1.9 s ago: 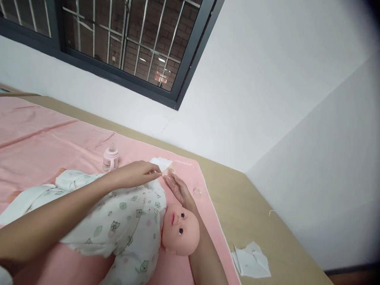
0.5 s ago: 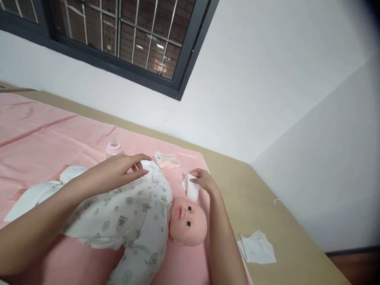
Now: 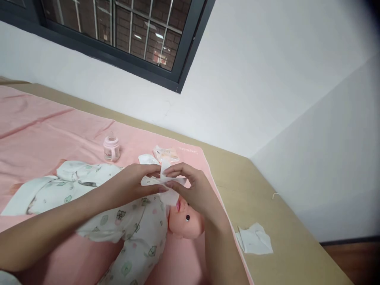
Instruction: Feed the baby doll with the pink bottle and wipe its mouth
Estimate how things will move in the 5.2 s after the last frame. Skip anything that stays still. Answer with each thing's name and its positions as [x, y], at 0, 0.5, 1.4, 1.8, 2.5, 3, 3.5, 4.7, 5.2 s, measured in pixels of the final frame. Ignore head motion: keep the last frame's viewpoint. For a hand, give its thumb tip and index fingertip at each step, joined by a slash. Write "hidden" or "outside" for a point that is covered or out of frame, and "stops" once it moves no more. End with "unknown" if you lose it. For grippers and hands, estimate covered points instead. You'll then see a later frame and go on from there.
white folded tissue: [169, 184] [160, 192] [178, 222] [183, 227] [178, 221] [174, 214] [175, 212] [181, 217] [178, 225]
left hand: [168, 186]/[164, 185] [167, 182]/[163, 186] [169, 209]/[167, 217] [179, 208]/[167, 221] [175, 208]/[166, 216] [170, 201]/[168, 205] [171, 195]/[172, 201] [176, 199]/[179, 203] [172, 207]/[174, 212]
right hand: [167, 182]/[164, 173] [165, 181]/[162, 177] [179, 171]/[179, 171] stops

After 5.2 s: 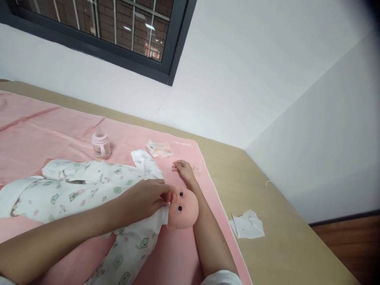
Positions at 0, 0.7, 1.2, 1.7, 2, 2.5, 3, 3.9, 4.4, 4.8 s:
white folded tissue: [162, 214] [162, 204] [166, 199] [166, 207] [165, 194] [140, 173] [145, 155] [145, 137] [160, 141] [157, 133]
left hand: [163, 199]/[165, 203] [162, 189]/[164, 193] [164, 184]/[164, 191] [167, 190]/[171, 194] [168, 182]/[168, 185] [153, 157]/[151, 161] [146, 168]/[152, 145] [94, 122]/[98, 115] [92, 147]/[98, 131] [91, 148]/[102, 136]
right hand: [175, 164]/[174, 164] [175, 164]/[174, 164] [175, 164]/[174, 164] [175, 164]/[174, 164] [176, 160]/[176, 160] [155, 177]/[150, 154] [155, 151]/[154, 142] [155, 131]/[155, 132] [167, 138]/[168, 135] [165, 132]/[165, 133]

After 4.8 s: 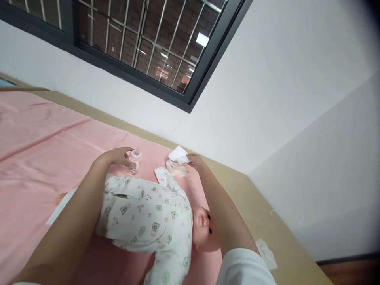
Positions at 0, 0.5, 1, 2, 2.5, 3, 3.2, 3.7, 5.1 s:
white folded tissue: [179, 155] [182, 164] stops
pink baby bottle: [134, 160] [134, 160] [134, 161] [179, 176] [187, 185] [188, 188] [188, 191] [188, 194] [191, 194]
clear bottle cap: [209, 193] [209, 193] [208, 189] [205, 177] [203, 182] [206, 187] [207, 190] [208, 193] [211, 193]
left hand: [132, 166]/[135, 154] [133, 166]/[136, 154] [133, 166]/[137, 156] [180, 187]/[185, 168] [189, 196]/[194, 176] [190, 200]/[196, 184] [190, 202]/[197, 184] [190, 206]/[200, 188] [189, 206]/[199, 188]
right hand: [186, 155]/[185, 155] [189, 165]/[191, 165] [207, 185]/[206, 178] [214, 183]/[210, 168] [210, 189]/[207, 170] [213, 194]/[209, 177] [214, 197]/[211, 181] [213, 204]/[214, 185] [210, 206]/[213, 185]

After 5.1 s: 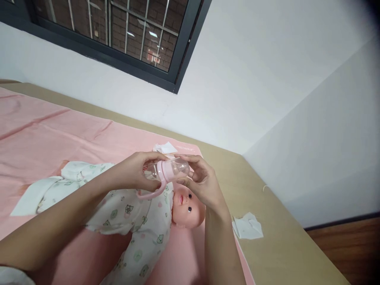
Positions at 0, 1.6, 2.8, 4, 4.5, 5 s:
pink baby bottle: [163, 171] [199, 168] stops
clear bottle cap: [181, 167] [206, 161] stops
baby doll in white pajamas: [128, 207] [128, 207] [120, 199] [118, 174] [120, 176] [124, 180]
left hand: [158, 183]/[171, 165] [82, 211]/[107, 169] unknown
right hand: [176, 180]/[181, 158] [213, 181]/[211, 177] [175, 212]/[165, 207] [163, 186]/[160, 184] [164, 194]/[157, 189] [187, 231]/[175, 204]

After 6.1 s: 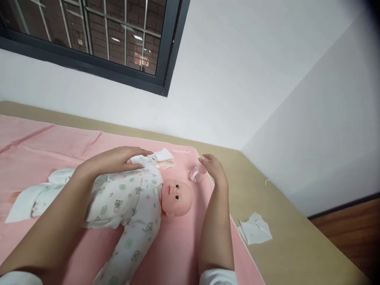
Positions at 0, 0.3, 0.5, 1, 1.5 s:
pink baby bottle: [197, 172] [197, 172] [198, 172] [198, 172] [191, 162]
left hand: [144, 165]/[153, 155] [142, 165]/[150, 154] [140, 164]/[147, 153] [137, 164]/[145, 153] [149, 163]/[157, 151]

